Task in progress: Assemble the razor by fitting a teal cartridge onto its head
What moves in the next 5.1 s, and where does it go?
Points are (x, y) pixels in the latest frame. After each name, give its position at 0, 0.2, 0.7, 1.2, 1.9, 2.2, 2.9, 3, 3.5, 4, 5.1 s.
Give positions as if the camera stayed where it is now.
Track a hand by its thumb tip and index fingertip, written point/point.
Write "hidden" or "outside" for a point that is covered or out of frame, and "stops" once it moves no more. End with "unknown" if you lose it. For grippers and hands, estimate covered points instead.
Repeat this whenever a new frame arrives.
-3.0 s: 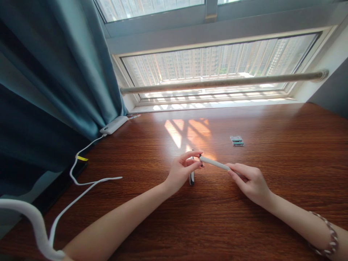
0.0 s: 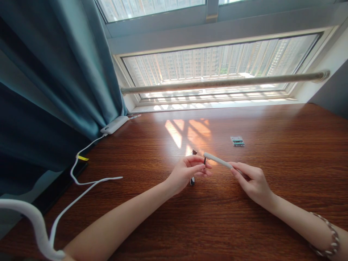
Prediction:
white toothbrush: (225, 164) (226, 162) (225, 162) (225, 163) (225, 164) (225, 164) (228, 156) (232, 152) (239, 149) (244, 148) (247, 152)
teal razor cartridge: (205, 162) (204, 162) (204, 162) (204, 162) (202, 160) (202, 161) (209, 167) (209, 168) (208, 167) (209, 168) (222, 183)
left hand: (206, 167)/(209, 165) (206, 166)/(209, 164) (205, 165)/(209, 166) (202, 164)/(204, 153) (201, 163)/(204, 153) (202, 164)/(204, 154) (208, 172)/(212, 162) (209, 173)/(213, 163) (210, 175)/(212, 164) (210, 177)/(211, 163) (216, 183)/(216, 187)
right hand: (233, 171)/(227, 165) (233, 170)/(228, 165) (232, 170)/(226, 165) (232, 171)/(226, 165) (232, 172)/(225, 166) (231, 172)/(224, 167) (235, 160)/(230, 153) (236, 159)/(231, 150) (241, 154)/(237, 149) (244, 153)/(242, 152) (230, 184)/(225, 182)

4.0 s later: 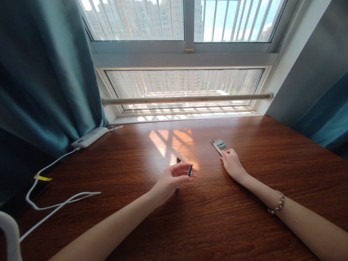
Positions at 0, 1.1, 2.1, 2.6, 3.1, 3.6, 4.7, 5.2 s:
teal razor cartridge: (190, 171) (201, 183) (198, 188) (198, 188) (189, 173) (194, 161) (189, 174) (196, 158)
silver and black razor handle: (178, 174) (178, 174) (178, 174) (178, 174) (178, 174) (176, 176) (178, 179) (183, 179)
left hand: (191, 179)/(192, 167) (196, 184)/(197, 189) (198, 186)/(204, 190) (197, 186)/(205, 191) (189, 172)/(195, 178) (179, 170)/(173, 173) (189, 171)/(183, 184) (186, 168)/(192, 174)
right hand: (222, 157)/(220, 157) (208, 183)/(204, 183) (201, 197)/(198, 181) (202, 196)/(199, 181) (194, 181)/(190, 171) (194, 167)/(194, 159) (190, 184)/(188, 169) (199, 160)/(194, 156)

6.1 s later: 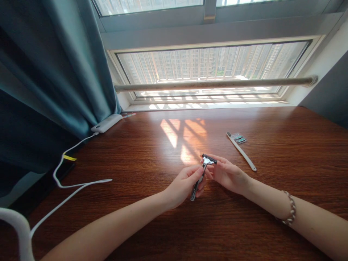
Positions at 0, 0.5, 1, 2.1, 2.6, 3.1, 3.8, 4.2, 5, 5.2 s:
teal razor cartridge: (209, 158) (210, 158) (210, 160) (204, 167) (203, 173) (210, 156) (211, 162) stops
silver and black razor handle: (200, 179) (200, 180) (201, 181) (192, 176) (193, 177) (196, 180) (201, 183) stops
left hand: (204, 168)/(209, 180) (205, 168)/(207, 183) (206, 169)/(209, 182) (203, 167)/(201, 177) (204, 169)/(198, 180) (203, 166)/(209, 180) (206, 170)/(211, 189) (206, 172)/(211, 191) (206, 171)/(210, 192) (207, 171)/(209, 190)
right hand: (217, 163)/(203, 157) (217, 164)/(203, 157) (218, 166)/(204, 158) (208, 175)/(200, 161) (205, 183)/(201, 165) (214, 162)/(205, 155) (218, 167)/(204, 160) stops

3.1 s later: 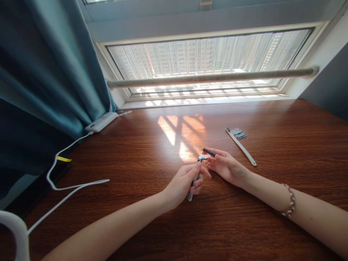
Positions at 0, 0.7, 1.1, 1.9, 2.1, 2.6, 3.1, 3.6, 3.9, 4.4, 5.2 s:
teal razor cartridge: (209, 152) (210, 159) (209, 159) (210, 159) (209, 159) (209, 160) (209, 158) (208, 156) (201, 151) (193, 145) (193, 145)
silver and black razor handle: (195, 178) (200, 181) (201, 183) (200, 184) (199, 183) (199, 182) (200, 181) (197, 179) (195, 177) (189, 167) (189, 167)
left hand: (202, 164)/(208, 177) (205, 167)/(211, 187) (205, 169)/(211, 189) (206, 169)/(210, 190) (206, 168)/(209, 187) (207, 170)/(208, 188) (206, 168)/(208, 184) (206, 170)/(206, 172) (198, 161)/(201, 168) (192, 155)/(199, 158) (193, 155)/(198, 161)
right hand: (214, 159)/(204, 151) (217, 164)/(203, 157) (217, 164)/(202, 158) (216, 164)/(201, 158) (215, 164)/(201, 158) (216, 165)/(201, 158) (215, 163)/(203, 156) (214, 162)/(205, 154) (211, 161)/(205, 156) (222, 138)/(223, 146) (243, 138)/(245, 120)

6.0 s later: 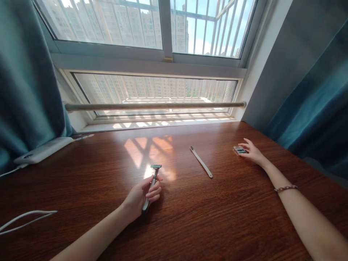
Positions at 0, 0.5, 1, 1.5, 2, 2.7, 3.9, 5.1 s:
white toothbrush: (201, 162) (201, 162) (200, 161) (236, 157) (239, 158) stops
teal razor cartridge: (156, 166) (156, 167) (156, 168) (157, 167) (158, 167) (150, 169) (224, 146) (224, 147)
silver and black razor handle: (151, 190) (151, 190) (150, 191) (151, 191) (151, 191) (153, 193) (233, 158) (234, 158)
left hand: (156, 177)/(160, 180) (155, 176)/(160, 181) (156, 177)/(161, 183) (156, 177)/(161, 183) (156, 177)/(161, 182) (153, 179)/(156, 183) (162, 183)/(168, 179) (161, 182)/(168, 181)
right hand: (239, 154)/(243, 139) (234, 149)/(237, 138) (203, 167)/(202, 166) (237, 159)/(236, 161) (241, 161)/(241, 158) (151, 206)/(157, 209) (232, 160)/(234, 162) (235, 161)/(237, 161)

